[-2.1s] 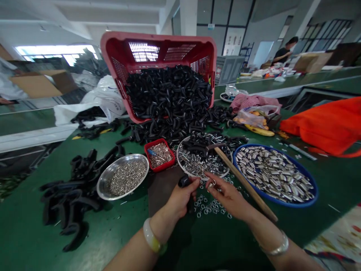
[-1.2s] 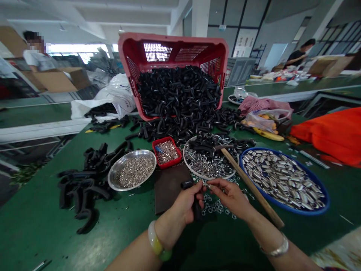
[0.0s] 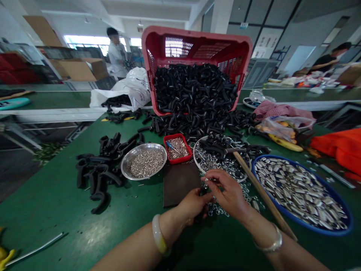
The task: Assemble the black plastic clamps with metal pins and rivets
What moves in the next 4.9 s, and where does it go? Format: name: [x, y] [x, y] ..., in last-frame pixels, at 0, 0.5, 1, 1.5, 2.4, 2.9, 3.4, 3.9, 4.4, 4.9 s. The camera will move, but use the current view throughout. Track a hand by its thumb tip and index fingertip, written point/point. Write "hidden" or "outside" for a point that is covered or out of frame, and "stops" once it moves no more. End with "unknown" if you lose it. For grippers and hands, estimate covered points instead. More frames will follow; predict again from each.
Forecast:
black plastic clamp handle: [201, 202] [196, 201] [187, 183] [189, 184] [186, 184] [186, 186] [184, 186] [181, 186] [180, 180] [181, 173]
shiny metal sleeve: [205, 185] [206, 184] [193, 166] [194, 166] [189, 167] [191, 167] [189, 166] [187, 166] [185, 162] [184, 159]
bolt with black knob: hidden hidden hidden hidden hidden hidden hidden [190, 172] [184, 173] [194, 166]
left hand: [215, 192]/[210, 195] [207, 203]/[208, 198] [188, 165]/[195, 173] [191, 167]/[196, 175] [191, 168]/[192, 172] [193, 170]/[193, 173] [189, 170]/[191, 173] [183, 170]/[187, 177] [178, 166]/[186, 173] [187, 165]/[187, 170]
right hand: [208, 182]/[205, 179] [209, 179]/[209, 179] [205, 155]/[202, 156] [204, 162]/[202, 160] [220, 154]/[216, 149] [238, 147]/[231, 142] [238, 149]/[234, 147] [192, 178]/[188, 175] [188, 189]/[181, 175] [195, 169]/[194, 167]

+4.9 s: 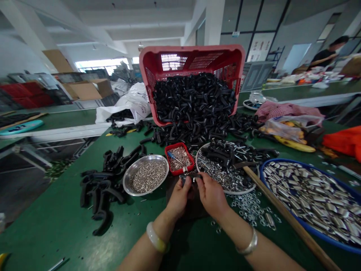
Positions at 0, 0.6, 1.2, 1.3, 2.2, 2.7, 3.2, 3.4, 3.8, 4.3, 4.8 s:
black plastic clamp handle: [183, 186] [183, 191] [179, 193] [180, 192] [177, 192] [181, 187] [177, 184] [177, 184] [176, 185] [182, 184] [185, 185]
shiny metal sleeve: [185, 170] [187, 172] [184, 171] [185, 170] [180, 173] [181, 172] [176, 172] [177, 172] [177, 172] [181, 172] [196, 181]
bolt with black knob: [196, 177] [206, 183] [206, 185] [199, 182] [180, 187] [190, 180] [186, 176] [186, 176] [185, 178] [190, 184] [190, 190]
left hand: [188, 177]/[190, 181] [184, 172]/[189, 177] [178, 173]/[184, 177] [179, 174]/[185, 179] [169, 182]/[182, 190] [189, 183]/[188, 183] [179, 174]/[181, 181] [178, 174]/[181, 181] [177, 174]/[180, 182] [191, 186]/[185, 182] [196, 197]/[186, 186]
right hand: [197, 181]/[196, 178] [202, 187]/[202, 184] [207, 191]/[206, 186] [202, 186]/[199, 182] [186, 201]/[180, 191] [192, 177]/[192, 191] [186, 172]/[188, 185] [184, 175]/[187, 180] [183, 181]/[188, 182] [189, 176]/[192, 198] [245, 179]/[244, 174]

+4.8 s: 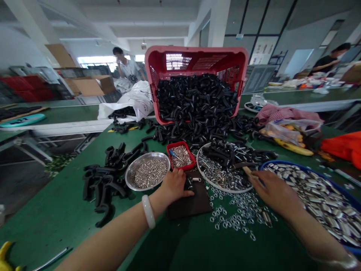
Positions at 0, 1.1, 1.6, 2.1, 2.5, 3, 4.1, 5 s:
wooden-handled hammer: [272, 200] [274, 205] [280, 198] [294, 200] [280, 201] [237, 199] hidden [252, 194]
black plastic clamp handle: [186, 183] [181, 183] [186, 182] [186, 183] [187, 183] [185, 185] [189, 182] [188, 190]
bolt with black knob: [191, 187] [191, 189] [191, 189] [191, 189] [191, 189] [192, 188] [200, 185] [196, 188]
left hand: [197, 194]/[187, 183] [184, 157]/[180, 157] [187, 172]/[190, 173] [189, 172]/[187, 173] [191, 175]/[188, 176] [192, 195]/[185, 179] [204, 194]/[186, 175] [108, 168]/[107, 171]
right hand: [245, 179]/[244, 175] [271, 205]/[273, 199] [276, 197]/[280, 196] [280, 196]/[288, 195] [270, 204]/[275, 196] [235, 202]/[225, 188] unknown

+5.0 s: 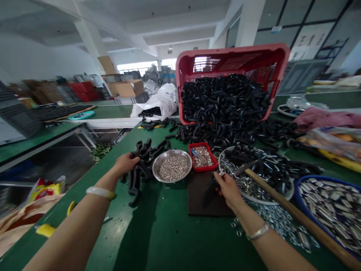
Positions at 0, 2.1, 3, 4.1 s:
shiny metal sleeve: [221, 174] [219, 172] [220, 185] [220, 185]
bolt with black knob: [218, 189] hidden [214, 198] [214, 198]
curved black plastic lever: [134, 156] [209, 169] [210, 174] [214, 177]
left hand: [141, 158]/[139, 160] [211, 167]/[209, 165] [213, 177]/[208, 166] [210, 179]/[208, 178]
right hand: [215, 172]/[215, 176] [211, 169]/[210, 174] [207, 159]/[207, 159] [226, 180]/[226, 182]

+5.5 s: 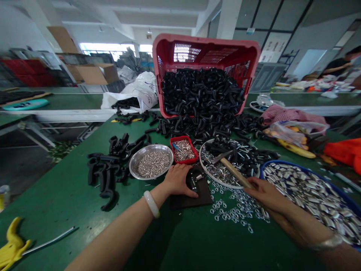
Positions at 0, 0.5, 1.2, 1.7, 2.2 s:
wooden-handled hammer: [252, 189] [238, 195] [230, 189] [267, 184] [274, 187]
shiny metal sleeve: [199, 177] [199, 178] [199, 177] [199, 177] [197, 170]
curved black plastic lever: [195, 170] [193, 173] [191, 171] [186, 171] [186, 167]
left hand: [198, 197]/[193, 168] [198, 197]/[193, 168] [198, 198]/[191, 168] [197, 194]/[191, 173] [189, 158]/[188, 176]
right hand: [247, 187]/[246, 185] [245, 205]/[235, 185] [232, 196]/[221, 179] [260, 183]/[257, 172] [201, 172]/[197, 168]

